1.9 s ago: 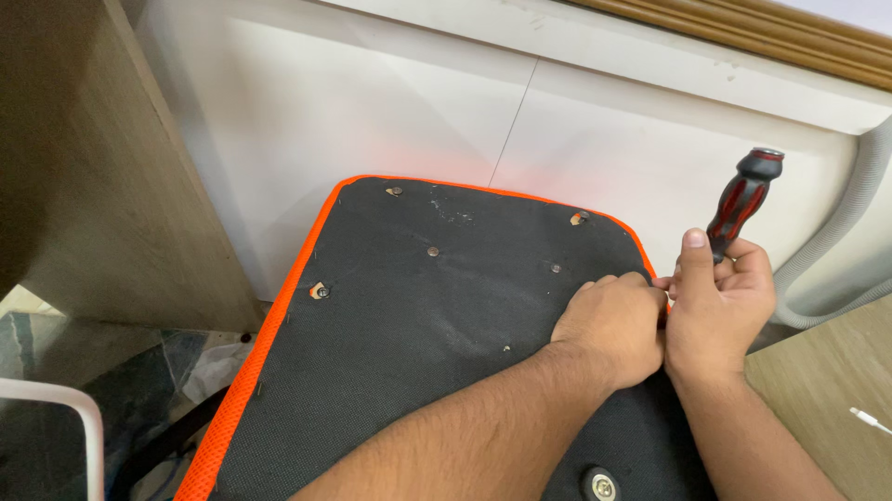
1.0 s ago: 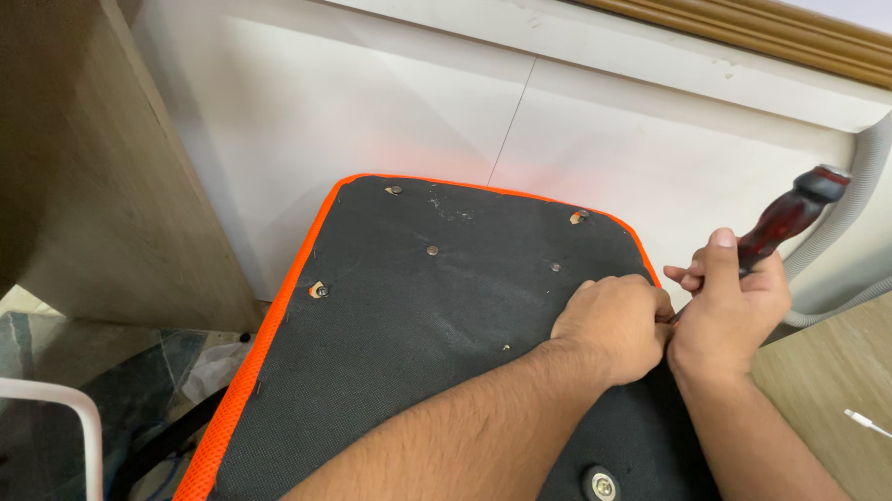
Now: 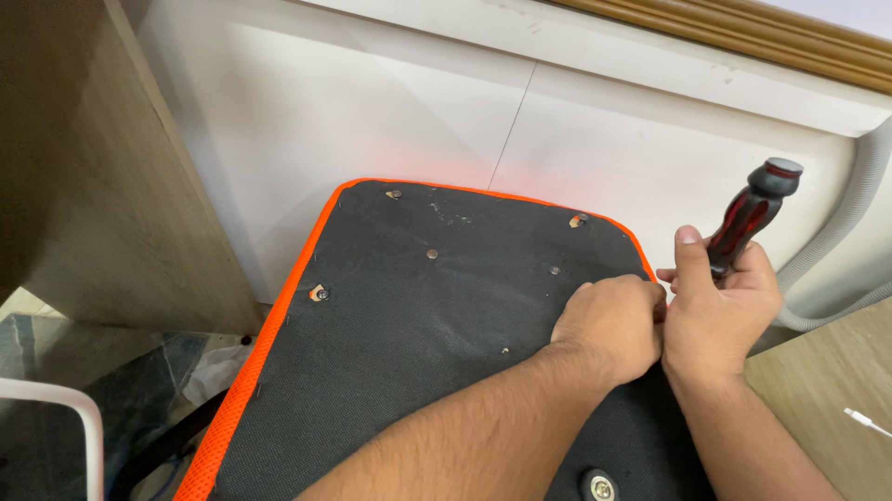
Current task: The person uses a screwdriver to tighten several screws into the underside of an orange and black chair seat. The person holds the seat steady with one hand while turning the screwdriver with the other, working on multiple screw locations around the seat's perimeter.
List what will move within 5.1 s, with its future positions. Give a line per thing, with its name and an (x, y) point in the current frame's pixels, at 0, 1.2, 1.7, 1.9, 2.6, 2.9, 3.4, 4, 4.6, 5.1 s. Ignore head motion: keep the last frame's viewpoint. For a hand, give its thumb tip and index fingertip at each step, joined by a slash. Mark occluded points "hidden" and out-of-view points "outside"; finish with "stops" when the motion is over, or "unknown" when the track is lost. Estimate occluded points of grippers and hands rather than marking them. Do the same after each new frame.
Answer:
red and black screwdriver: (728, 248) (730, 234) (757, 237) (764, 236) (756, 239) (751, 240) (741, 238) (653, 223) (667, 181) (665, 167)
dark metal screw: hidden hidden hidden hidden hidden hidden (655, 333) (596, 349) (596, 358) (596, 358)
left hand: (662, 324)/(659, 323) (664, 334)/(654, 328) (666, 334)/(648, 324) (668, 338)/(651, 318) (665, 339)/(645, 324) (667, 335)/(659, 319) (637, 287)/(638, 279) (435, 227)/(432, 220) (435, 235)/(438, 232) (436, 239)/(437, 233)
right hand: (688, 231)/(696, 248) (695, 229)/(698, 241) (776, 238)/(722, 236) (786, 241)/(730, 238) (778, 242)/(726, 243) (772, 242)/(722, 246) (740, 232)/(707, 246) (635, 212)/(627, 226) (642, 171)/(640, 172) (642, 159)/(640, 161)

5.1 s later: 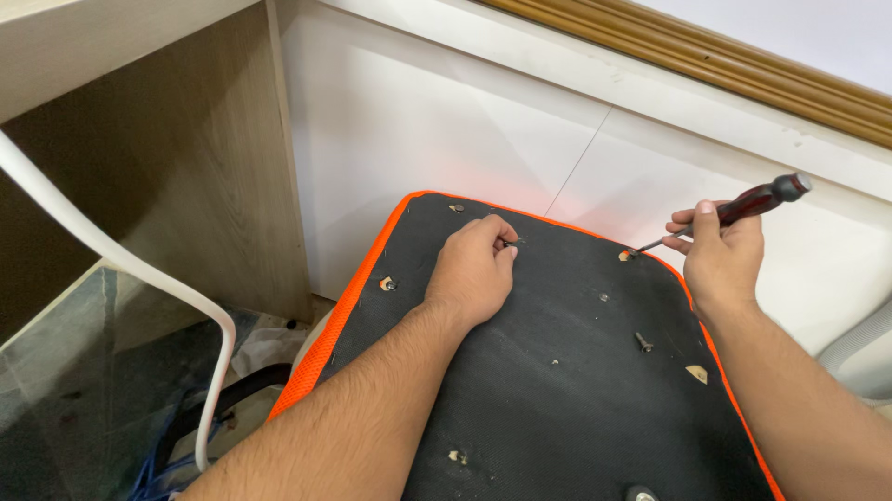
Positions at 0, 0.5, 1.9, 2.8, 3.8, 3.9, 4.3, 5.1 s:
red and black screwdriver: (728, 213) (704, 204) (749, 251) (763, 190) (753, 188) (750, 187) (717, 171) (740, 194)
dark metal screw: (631, 253) (627, 256) (640, 271) (652, 248) (659, 251) (659, 251) (655, 246) (650, 248)
left hand: (507, 249)/(508, 244) (509, 255)/(515, 248) (443, 208)/(451, 197) (456, 163)/(457, 143) (585, 236)/(573, 233) (582, 236)/(571, 234) (580, 236)/(571, 232) (569, 259)/(572, 236)
right hand: (706, 202)/(703, 204) (680, 204)/(658, 219) (722, 241)/(683, 246) (742, 184)/(701, 204) (685, 221)/(669, 211) (682, 223)/(667, 215) (663, 220)/(658, 225) (655, 229)/(656, 245)

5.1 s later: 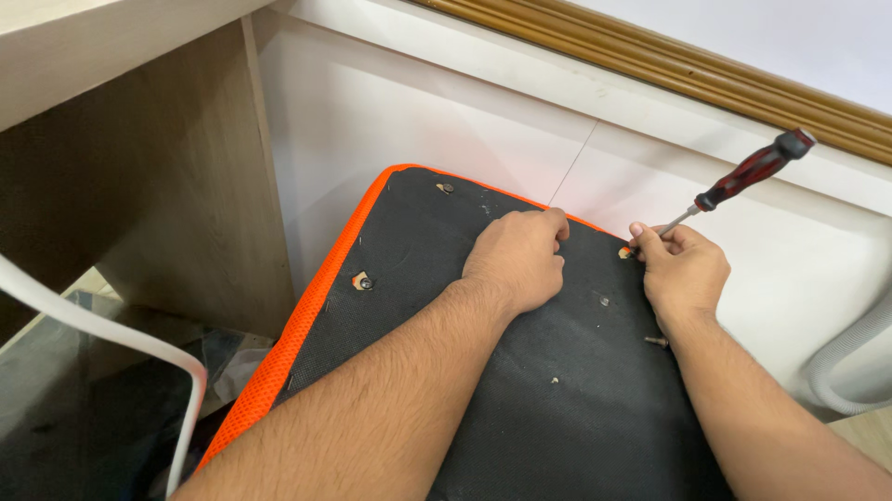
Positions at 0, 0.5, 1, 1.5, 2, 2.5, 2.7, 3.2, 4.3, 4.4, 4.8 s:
red and black screwdriver: (716, 195) (703, 191) (693, 186) (671, 182) (675, 197) (706, 180) (695, 183) (700, 173) (702, 168) (725, 172) (718, 169)
right hand: (638, 231)/(639, 247) (639, 238)/(643, 255) (633, 239)/(636, 247) (630, 236)/(633, 239) (631, 239)/(631, 239) (655, 223)/(644, 221) (640, 234)/(633, 241) (652, 225)/(644, 230) (659, 227)/(646, 230) (665, 225)/(651, 230) (667, 223)/(656, 229)

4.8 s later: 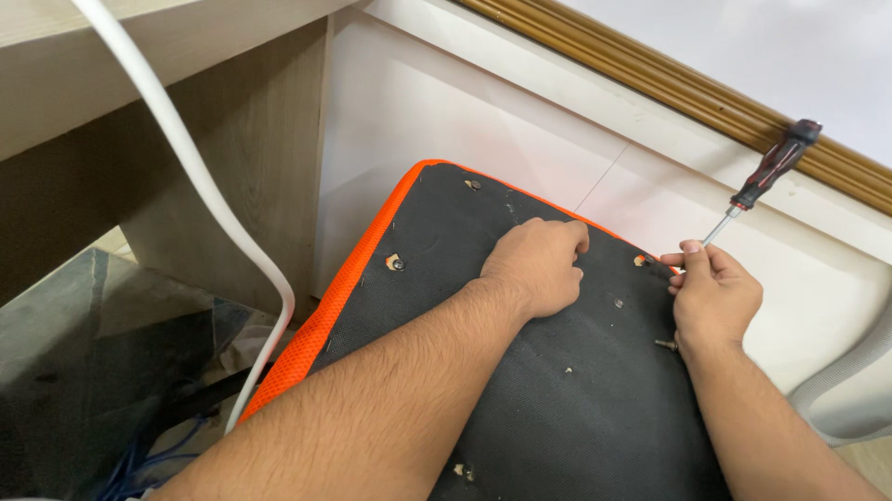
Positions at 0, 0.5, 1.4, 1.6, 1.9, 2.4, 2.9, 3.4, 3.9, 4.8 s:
red and black screwdriver: (746, 196) (719, 191) (768, 199) (727, 201) (746, 200) (732, 203) (727, 208) (721, 213) (714, 216) (730, 231)
left hand: (578, 274)/(579, 250) (562, 263)/(573, 243) (566, 260)/(572, 253) (565, 263)/(571, 249) (558, 270)/(568, 245) (559, 274)/(566, 238) (564, 277)/(563, 249) (564, 279)/(563, 255) (565, 279)/(565, 255) (552, 274)/(565, 246)
right hand: (689, 243)/(677, 248) (677, 244)/(665, 251) (708, 240)/(692, 238) (679, 247)/(667, 249) (697, 246)/(682, 248) (685, 251)/(673, 252) (674, 253)/(664, 254) (667, 252)/(657, 250) (661, 261)/(656, 259) (662, 251)/(656, 253)

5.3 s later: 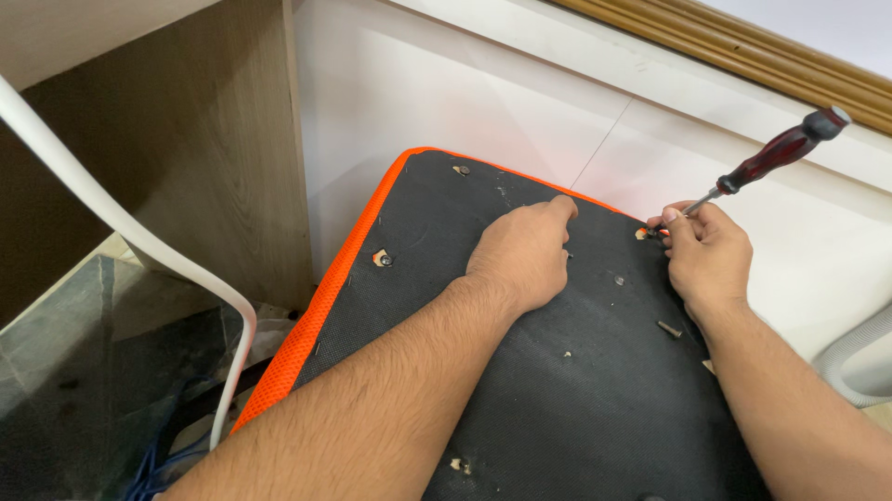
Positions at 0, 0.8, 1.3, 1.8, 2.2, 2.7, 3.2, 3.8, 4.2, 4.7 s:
red and black screwdriver: (740, 177) (724, 159) (682, 153) (743, 186) (737, 181) (708, 156) (731, 173) (736, 175) (723, 169) (716, 176)
right hand: (669, 209)/(663, 214) (661, 208)/(655, 211) (649, 214)/(653, 219) (665, 209)/(664, 205) (676, 206)/(657, 214) (664, 205)/(657, 199) (669, 213)/(669, 211) (673, 215)/(667, 210) (665, 216)/(664, 216) (658, 217)/(659, 210)

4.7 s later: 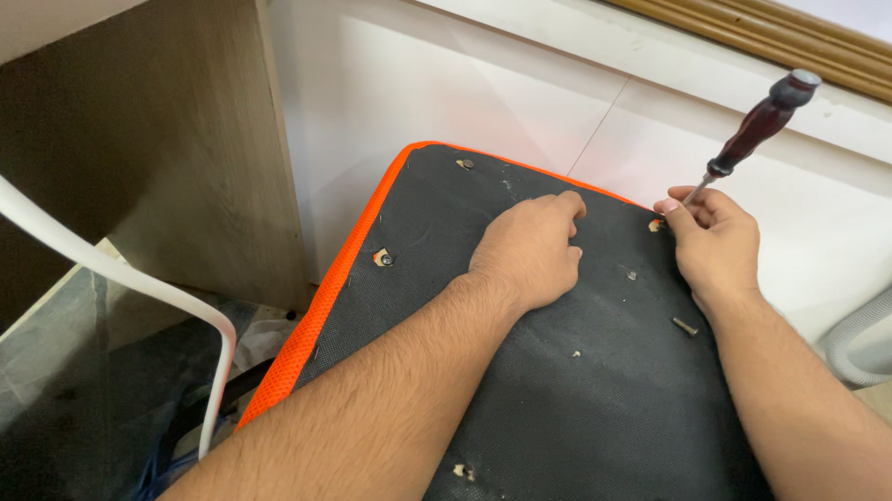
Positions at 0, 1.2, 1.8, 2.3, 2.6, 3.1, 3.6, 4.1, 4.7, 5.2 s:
red and black screwdriver: (728, 157) (745, 163) (744, 160) (734, 157) (719, 152) (744, 157) (738, 159) (731, 153) stops
right hand: (667, 203)/(667, 196) (672, 205)/(677, 206) (684, 206)/(687, 208) (678, 201)/(674, 198) (677, 199)/(681, 204) (681, 199)/(681, 201) (680, 195)/(670, 214) (673, 196)/(673, 193) (673, 204)/(678, 213) (669, 194)/(662, 205)

